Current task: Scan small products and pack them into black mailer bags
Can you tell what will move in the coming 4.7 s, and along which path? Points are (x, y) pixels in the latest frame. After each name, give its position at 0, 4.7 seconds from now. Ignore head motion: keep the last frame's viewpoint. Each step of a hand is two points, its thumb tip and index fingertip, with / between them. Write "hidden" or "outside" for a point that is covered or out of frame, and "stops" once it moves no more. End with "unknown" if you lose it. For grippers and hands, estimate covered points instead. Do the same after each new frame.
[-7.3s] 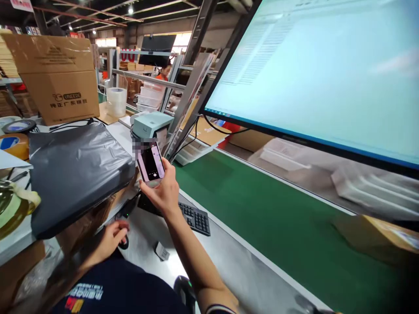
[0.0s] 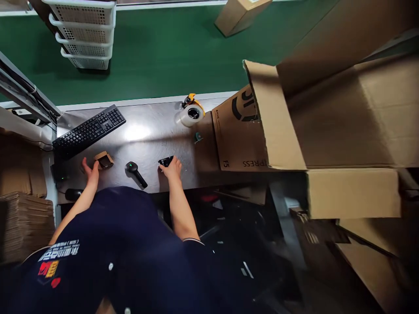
small black packaged product: (166, 161) (109, 165)
right hand: (163, 166)/(175, 157) (112, 163)/(114, 165)

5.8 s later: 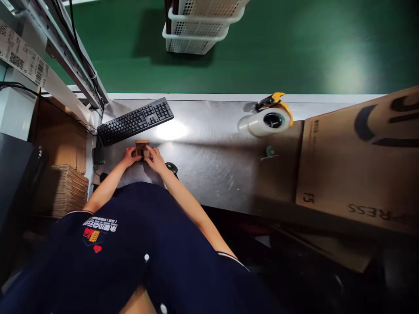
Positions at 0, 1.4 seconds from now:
small brown cardboard box: (142, 148) (157, 146)
right hand: (146, 159)/(146, 147) (164, 144)/(153, 135)

